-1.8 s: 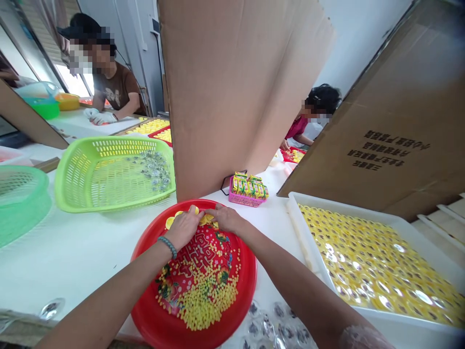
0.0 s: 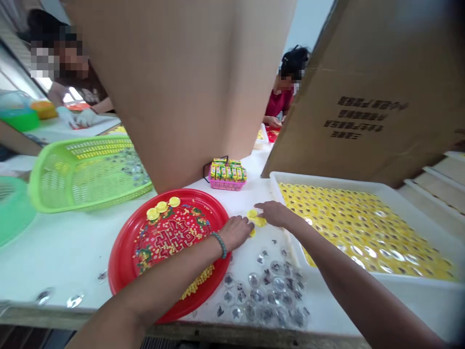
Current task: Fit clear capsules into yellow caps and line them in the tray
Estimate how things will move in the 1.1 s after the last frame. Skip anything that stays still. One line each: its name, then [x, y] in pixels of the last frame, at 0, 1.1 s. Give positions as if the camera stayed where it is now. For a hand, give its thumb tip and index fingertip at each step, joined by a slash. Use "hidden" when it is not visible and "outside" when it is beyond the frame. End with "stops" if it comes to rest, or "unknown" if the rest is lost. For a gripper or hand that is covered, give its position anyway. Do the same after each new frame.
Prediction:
yellow plastic cap: [174, 202] [192, 204]
yellow plastic cap: [153, 213] [164, 205]
left hand: [250, 231]/[250, 230] [163, 207]/[164, 203]
right hand: [258, 213]/[254, 206] [194, 206]/[192, 200]

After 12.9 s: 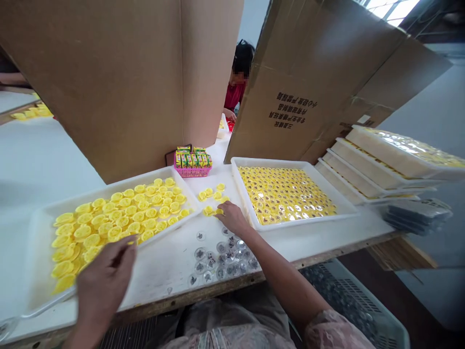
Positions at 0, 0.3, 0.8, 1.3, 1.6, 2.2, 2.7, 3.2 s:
yellow plastic cap: [219, 210] [214, 234] [189, 255] [186, 247] [193, 245] [205, 249] [201, 249] [208, 250]
clear capsule: hidden hidden hidden hidden [206, 245] [212, 247] [216, 251] [210, 247]
left hand: [131, 249]/[129, 240] [202, 236]/[207, 227] [193, 248]/[192, 239] [183, 243]/[188, 235] [189, 244]/[194, 235] [203, 247]/[206, 238] [198, 247]/[201, 238] [206, 247]/[209, 235]
right hand: [217, 214]/[216, 209] [213, 239]/[216, 228] [215, 246]/[212, 240] [201, 237]/[201, 242] [206, 241]/[206, 240] [215, 247]/[212, 243] [223, 246]/[221, 240] [212, 247]/[210, 241]

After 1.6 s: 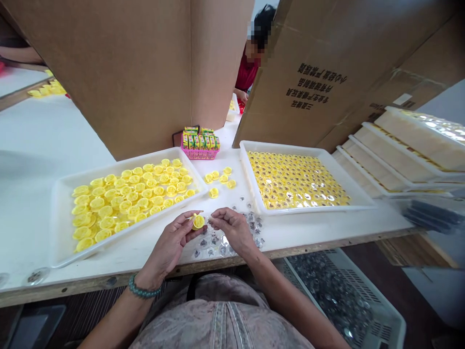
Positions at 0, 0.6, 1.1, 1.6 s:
yellow plastic cap: [198, 221] [210, 225] [206, 225] [213, 226]
clear capsule: [211, 222] [217, 224] [221, 228] [215, 224]
left hand: [194, 219]/[200, 212] [208, 223]/[211, 215] [203, 222]/[206, 216] [211, 223]/[215, 214]
right hand: [212, 219]/[212, 218] [219, 224]/[217, 220] [227, 224]/[227, 218] [217, 224]/[215, 219]

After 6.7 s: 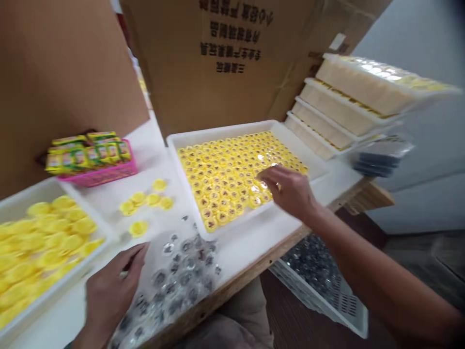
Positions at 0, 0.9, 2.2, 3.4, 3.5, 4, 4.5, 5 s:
yellow plastic cap: [138, 228] [122, 263] [83, 291] [94, 278] [93, 278] [90, 279] [97, 281] [115, 281]
left hand: [144, 255]/[143, 248] [99, 278]/[115, 252] [60, 295]/[80, 276] [74, 284]/[81, 274] [73, 285]/[79, 275] [70, 285]/[74, 276] [82, 285]/[83, 275] [106, 281]/[112, 269]
right hand: [267, 178]/[259, 178] [114, 274]/[121, 260] [97, 240]/[99, 244] [88, 235]/[96, 241] [87, 236]/[96, 241] [83, 236]/[90, 237] [78, 286]/[73, 294] [158, 265]/[164, 261]

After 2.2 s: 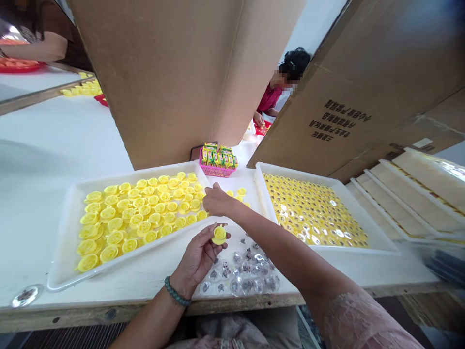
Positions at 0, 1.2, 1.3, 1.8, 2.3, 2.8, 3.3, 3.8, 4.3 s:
yellow plastic cap: [219, 235] [216, 231] [216, 231] [214, 230] [220, 234] [226, 240] [223, 240] [226, 240] [231, 242]
left hand: [217, 229]/[224, 225] [212, 228]/[215, 225] [212, 228]/[215, 224] [209, 228]/[212, 224] [218, 231]/[220, 226] [227, 237]/[229, 231] [225, 235]/[227, 230] [226, 236]/[229, 231] [234, 240]/[234, 232]
right hand: [212, 209]/[212, 212] [211, 204]/[212, 210] [210, 204]/[212, 210] [209, 203]/[210, 205] [225, 230]/[221, 233] [247, 246]/[247, 246] [248, 241]/[242, 235] [247, 248]/[244, 239] [237, 245]/[237, 240]

